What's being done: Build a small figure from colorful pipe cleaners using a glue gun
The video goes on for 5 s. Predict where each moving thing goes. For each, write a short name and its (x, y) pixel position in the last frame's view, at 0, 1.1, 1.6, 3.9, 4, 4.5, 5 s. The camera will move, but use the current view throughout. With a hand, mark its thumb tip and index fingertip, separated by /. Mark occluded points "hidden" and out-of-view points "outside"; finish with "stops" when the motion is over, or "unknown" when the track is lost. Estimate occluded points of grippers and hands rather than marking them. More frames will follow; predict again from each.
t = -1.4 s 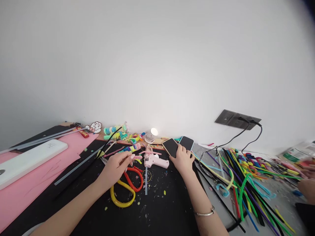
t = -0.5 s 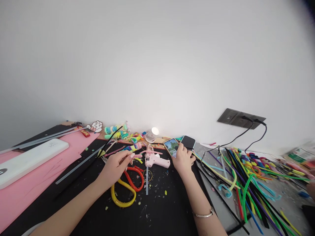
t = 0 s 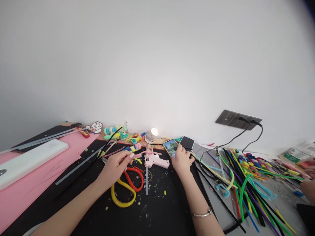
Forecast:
pink glue gun: (154, 161) (152, 159) (153, 160) hidden (160, 159) (160, 158) (151, 159)
thin pink pipe cleaner: (147, 152) (124, 145) hidden (113, 154) stops
left hand: (133, 154)/(130, 165) (118, 142)/(120, 148) (126, 151)/(125, 149) (132, 153)/(133, 155) (132, 154)/(133, 155) (132, 151)/(131, 155) unknown
right hand: (174, 156)/(178, 147) (159, 167)/(158, 152) (162, 155)/(159, 157) unknown

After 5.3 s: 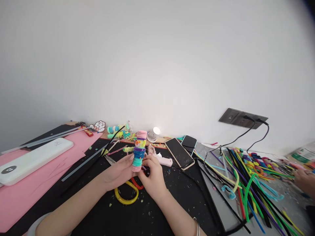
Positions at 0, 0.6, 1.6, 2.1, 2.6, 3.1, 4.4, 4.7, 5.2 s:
multicolored pipe cleaner figure: (139, 151) (137, 144) (143, 151) (144, 151) (144, 152) (145, 153) (146, 153) (146, 153) (134, 142)
left hand: (136, 155)/(143, 155) (138, 152)/(139, 151) (144, 161)/(145, 151) (145, 162)/(146, 152) (145, 163)/(146, 154) (145, 164)/(146, 155) (145, 164)/(148, 157) (146, 164)/(149, 157) (134, 148)/(136, 147)
right hand: (139, 169)/(139, 170) (147, 163)/(148, 166) (152, 161)/(148, 155) (153, 162)/(148, 157) (154, 164)/(148, 159) (153, 165)/(148, 161) (153, 163)/(149, 163) (153, 162)/(149, 163) (160, 157)/(156, 160)

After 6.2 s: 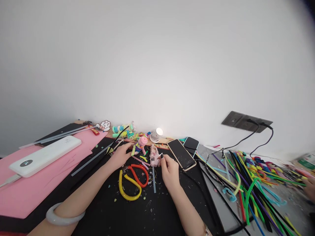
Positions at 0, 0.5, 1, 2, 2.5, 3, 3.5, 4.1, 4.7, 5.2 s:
black pipe cleaner: (105, 155) (105, 155) (105, 155) (113, 131) (141, 162) (154, 167) (162, 167) (158, 164) (157, 164) (164, 172)
left hand: (137, 151)/(139, 146) (135, 147)/(136, 147) (132, 151)/(133, 151) (116, 133)/(118, 131) (140, 150)/(134, 147) (142, 149)/(142, 150) (142, 151)/(141, 157) (146, 156)/(143, 166) (135, 145)/(134, 152) (142, 151)/(139, 159)
right hand: (163, 157)/(160, 165) (163, 156)/(162, 165) (163, 157)/(160, 166) (163, 157)/(159, 165) (144, 174)/(147, 172) (151, 165)/(149, 174) (153, 162)/(154, 170) (152, 163)/(155, 172) (155, 160)/(160, 171) (148, 165)/(155, 175)

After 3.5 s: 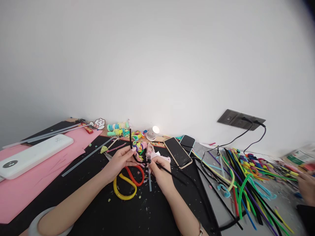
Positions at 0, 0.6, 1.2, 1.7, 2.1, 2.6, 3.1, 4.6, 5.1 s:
multicolored pipe cleaner figure: (138, 147) (138, 147) (138, 147) (138, 147) (138, 147) (134, 149) (133, 135) (137, 142) (134, 139)
black pipe cleaner: (157, 165) (154, 162) (152, 162) (159, 171) (161, 168) (172, 165) (170, 167) (169, 173) (171, 172)
left hand: (138, 149)/(137, 156) (141, 154)/(138, 164) (130, 144)/(129, 150) (137, 150)/(135, 157) (135, 147)/(131, 155) (130, 152)/(129, 149) (130, 144)/(129, 145) (137, 150)/(140, 146) (135, 149)/(137, 144)
right hand: (148, 160)/(150, 168) (148, 161)/(151, 170) (151, 159)/(156, 169) (144, 164)/(150, 173) (146, 163)/(152, 172) (158, 154)/(159, 163) (156, 155)/(153, 149) (154, 158)/(151, 154) (157, 158)/(157, 152)

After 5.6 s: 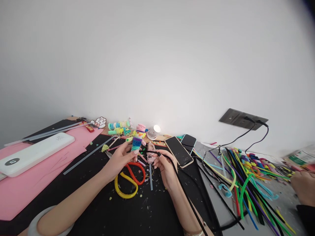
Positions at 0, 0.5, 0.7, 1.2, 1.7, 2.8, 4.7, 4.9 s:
multicolored pipe cleaner figure: (138, 140) (140, 141) (140, 141) (141, 141) (144, 144) (150, 148) (154, 185) (152, 190)
black pipe cleaner: (175, 170) (174, 171) (173, 172) (172, 174) (175, 173) (176, 164) (162, 151) (160, 138)
left hand: (139, 149)/(139, 141) (140, 151)/(140, 143) (139, 150)/(140, 143) (139, 149)/(140, 142) (139, 152)/(144, 144) (145, 157)/(148, 149) (144, 182)/(141, 171) (143, 188)/(141, 174)
right hand: (160, 155)/(159, 151) (157, 154)/(155, 151) (156, 155)/(153, 151) (155, 155)/(153, 151) (156, 155)/(153, 153) (151, 160)/(153, 160) (147, 163)/(153, 168) (151, 159)/(154, 165)

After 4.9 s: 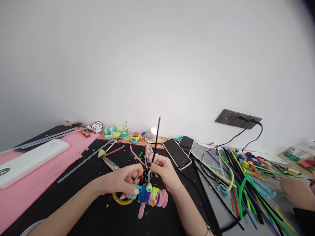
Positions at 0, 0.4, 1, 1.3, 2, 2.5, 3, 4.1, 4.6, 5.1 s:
multicolored pipe cleaner figure: (149, 195) (142, 171) (139, 147) (139, 147) (143, 149) stops
black pipe cleaner: (157, 141) (179, 159) (165, 175) (163, 176) (175, 171) (175, 171) (172, 173) (163, 177) stops
left hand: (141, 193)/(138, 179) (141, 169)/(136, 164) (132, 151)/(128, 151) (132, 152)/(129, 150) (134, 158)/(136, 155) (136, 160)/(140, 155) (137, 160)/(140, 158) (137, 159)/(139, 157) (137, 157)/(136, 160) (141, 159)/(140, 163)
right hand: (148, 163)/(151, 169) (146, 162)/(145, 165) (149, 162)/(147, 166) (148, 162)/(147, 167) (148, 159)/(150, 166) (148, 159)/(149, 166) (148, 159)/(149, 166) (150, 160)/(144, 159) stops

